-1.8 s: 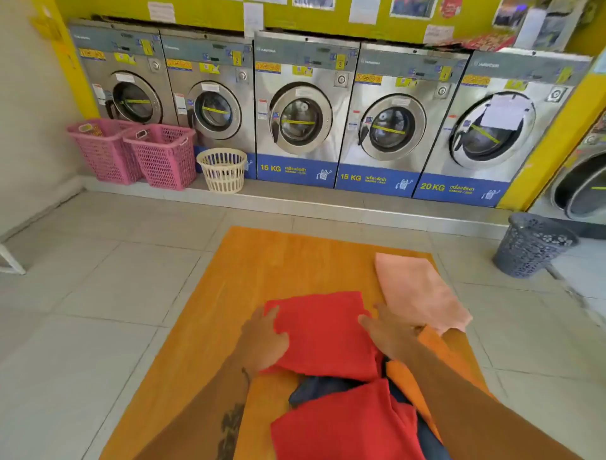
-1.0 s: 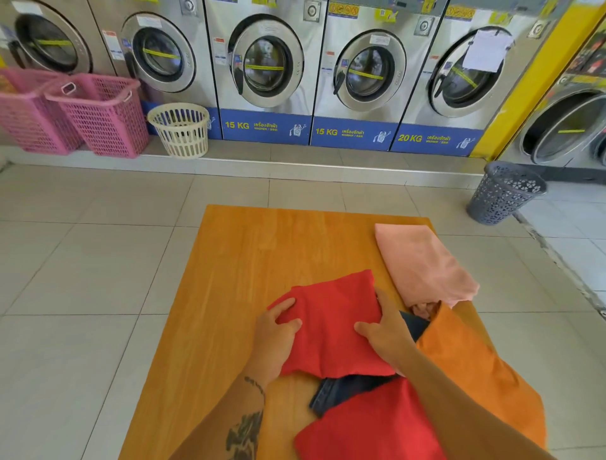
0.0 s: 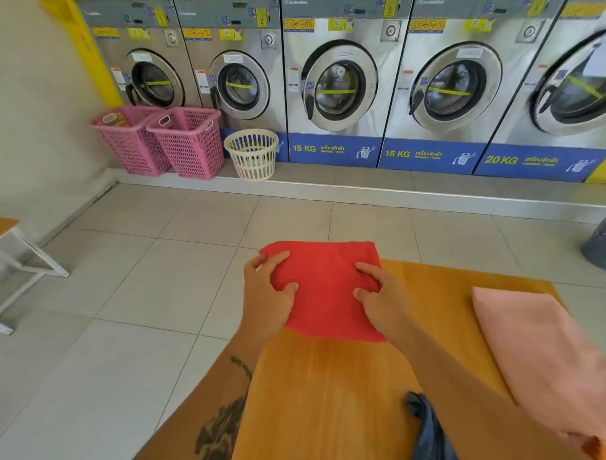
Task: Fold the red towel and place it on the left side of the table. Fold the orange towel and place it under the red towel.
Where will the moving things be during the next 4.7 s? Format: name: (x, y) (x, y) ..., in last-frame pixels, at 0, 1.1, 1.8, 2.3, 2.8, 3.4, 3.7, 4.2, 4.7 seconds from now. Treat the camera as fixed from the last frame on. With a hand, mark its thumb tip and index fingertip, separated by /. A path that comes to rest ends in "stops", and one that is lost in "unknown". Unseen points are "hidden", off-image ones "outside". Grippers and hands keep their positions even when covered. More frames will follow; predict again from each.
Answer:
folded red towel: (327, 289) (309, 284) stops
folded red towel: outside outside outside outside outside (319, 444) (293, 385) (289, 388) (289, 388)
left hand: (297, 281)/(290, 249) (324, 392)/(337, 366) outside outside outside (266, 413)/(275, 379) (250, 385)/(256, 345) (271, 389)/(286, 365) outside
right hand: (356, 286)/(355, 260) (430, 412)/(421, 376) outside outside outside (367, 418)/(359, 381) (327, 392)/(340, 350) (365, 422)/(366, 370) outside

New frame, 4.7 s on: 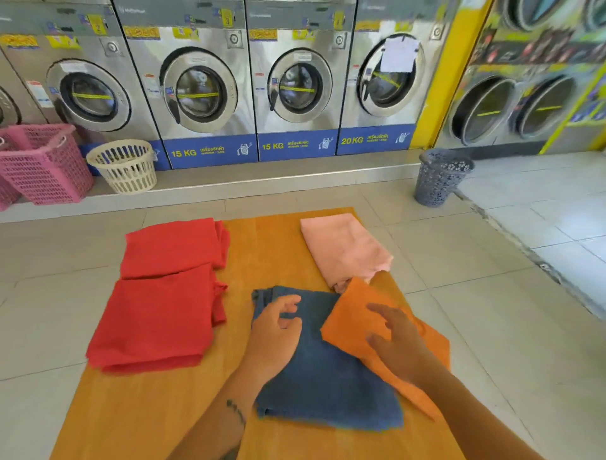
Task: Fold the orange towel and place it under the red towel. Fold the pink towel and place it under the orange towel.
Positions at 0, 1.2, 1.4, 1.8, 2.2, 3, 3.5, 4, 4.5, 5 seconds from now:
folded orange towel: (379, 337) (377, 345) (369, 341) (257, 347) (150, 425) (145, 398) stops
folded pink towel: (345, 248) (345, 248) (345, 248) (345, 248) (345, 248) (345, 248) (345, 248) (345, 248) (338, 241) (382, 259)
left hand: (296, 318)/(301, 295) (358, 342)/(361, 304) (338, 341)/(348, 304) (196, 375)/(200, 328) outside/(73, 414) (93, 384)/(100, 348) (301, 301)/(304, 275) (335, 270)/(337, 252) (334, 276)/(337, 254) (321, 244)/(317, 227)
right hand: (370, 341)/(368, 308) (426, 362)/(430, 335) (425, 349)/(418, 312) (304, 339)/(286, 307) (193, 424)/(186, 386) (231, 380)/(241, 335) (369, 314)/(370, 290) (379, 265)/(385, 255) (356, 247)/(360, 238) (401, 246)/(393, 218)

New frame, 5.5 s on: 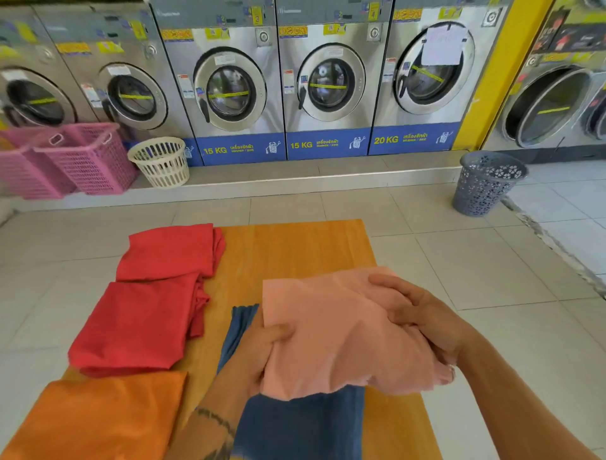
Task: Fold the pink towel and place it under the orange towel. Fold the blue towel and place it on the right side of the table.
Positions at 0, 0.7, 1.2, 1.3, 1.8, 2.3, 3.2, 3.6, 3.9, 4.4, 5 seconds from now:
folded pink towel: (348, 332) (76, 448) outside outside (71, 444) stops
folded blue denim cloth: (298, 413) (298, 413) (298, 413) (298, 413) (298, 413) (299, 385) (318, 260) (314, 262) (309, 259) stops
left hand: (299, 328)/(288, 298) outside outside/(21, 424) (8, 452)/(26, 406) (187, 388)/(200, 348) (252, 397)/(240, 353) (282, 262)/(275, 238) (280, 268)/(270, 244) (249, 266)/(247, 251) (148, 295)/(150, 278) (81, 316)/(86, 300)
right hand: (385, 319)/(369, 282) (133, 427)/(118, 386) outside/(149, 406) (154, 454)/(162, 399) (309, 416)/(317, 370) (342, 399)/(352, 363) (344, 257)/(341, 238) (338, 260)/(339, 240) (335, 262)/(337, 243) (253, 278)/(250, 260) (166, 307)/(195, 284)

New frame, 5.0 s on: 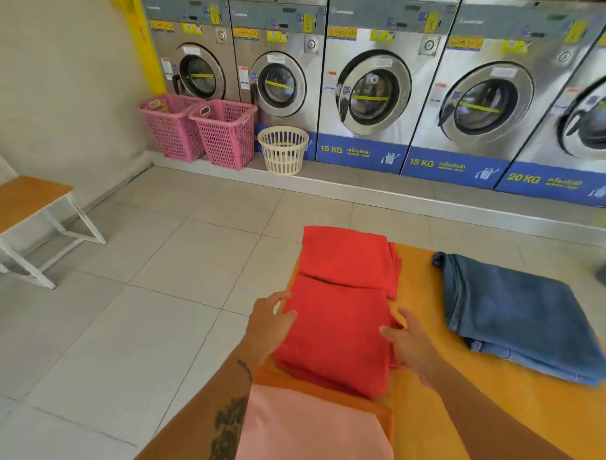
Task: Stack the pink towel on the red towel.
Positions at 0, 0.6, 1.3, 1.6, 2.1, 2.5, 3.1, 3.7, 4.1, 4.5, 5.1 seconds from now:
folded red towel: (336, 333) (343, 311) (347, 261) (345, 255) (351, 245) stops
folded pink towel: (314, 429) (314, 429) (314, 429) (314, 429) (314, 429) outside outside outside (330, 459) (380, 386) (344, 265)
left hand: (294, 309)/(293, 291) (312, 281)/(317, 256) (315, 247)/(316, 231) (301, 273)/(306, 255) (255, 368)/(270, 348) (245, 422)/(251, 382) (246, 429)/(245, 365) (260, 422)/(275, 388) (280, 438)/(300, 391) (317, 380)/(336, 332) (301, 253)/(318, 231)
right hand: (379, 329)/(397, 308) (374, 298)/(386, 266) (383, 262)/(397, 244) (387, 285)/(391, 262) (378, 403)/(380, 369) outside/(375, 415) outside/(347, 434) outside/(363, 421) outside/(364, 412) (428, 396)/(412, 343) (378, 275)/(372, 244)

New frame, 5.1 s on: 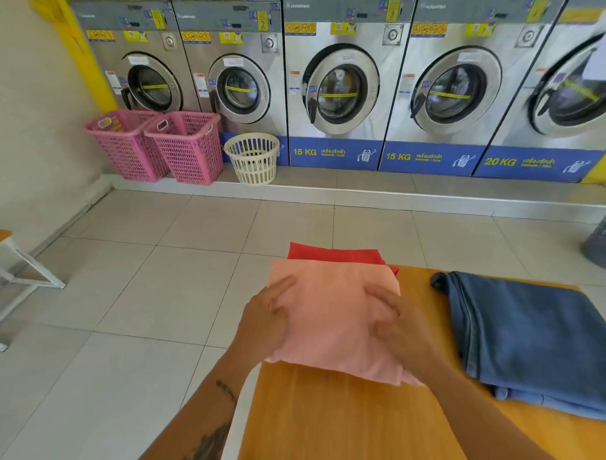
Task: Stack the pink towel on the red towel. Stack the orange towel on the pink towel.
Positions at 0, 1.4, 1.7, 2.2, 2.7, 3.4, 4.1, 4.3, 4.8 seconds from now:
folded orange towel: outside outside outside outside outside outside (338, 262) (332, 275) (340, 277)
folded pink towel: (333, 318) (343, 307) stops
left hand: (278, 308)/(296, 275) outside outside outside outside/(329, 456) outside/(310, 437) (294, 252)/(304, 224) (282, 273)/(289, 249) (329, 257)/(326, 242)
right hand: (376, 324)/(363, 286) outside/(390, 427) outside outside outside outside/(391, 445) (389, 265)/(386, 239) (373, 288)/(376, 267) (355, 259)/(361, 247)

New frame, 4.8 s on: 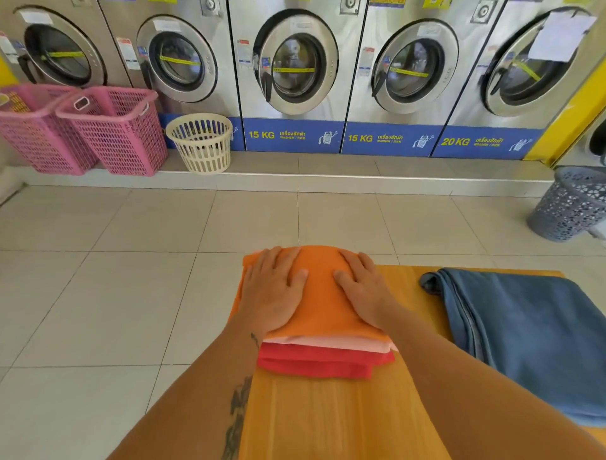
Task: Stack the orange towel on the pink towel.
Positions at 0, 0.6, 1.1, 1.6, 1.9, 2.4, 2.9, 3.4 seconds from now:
left hand: (303, 269)/(298, 247) (277, 252)/(268, 229) (324, 278)/(315, 247) (325, 279)/(317, 249) (326, 280)/(319, 250) (232, 294)/(238, 294) (221, 265)/(227, 263) (300, 265)/(289, 246)
right hand: (336, 268)/(340, 249) (337, 268)/(343, 250) (387, 295)/(386, 303) (397, 313)/(391, 325) (391, 329)/(387, 326) (375, 298)/(387, 277) (366, 285)/(371, 241) (332, 275)/(343, 255)

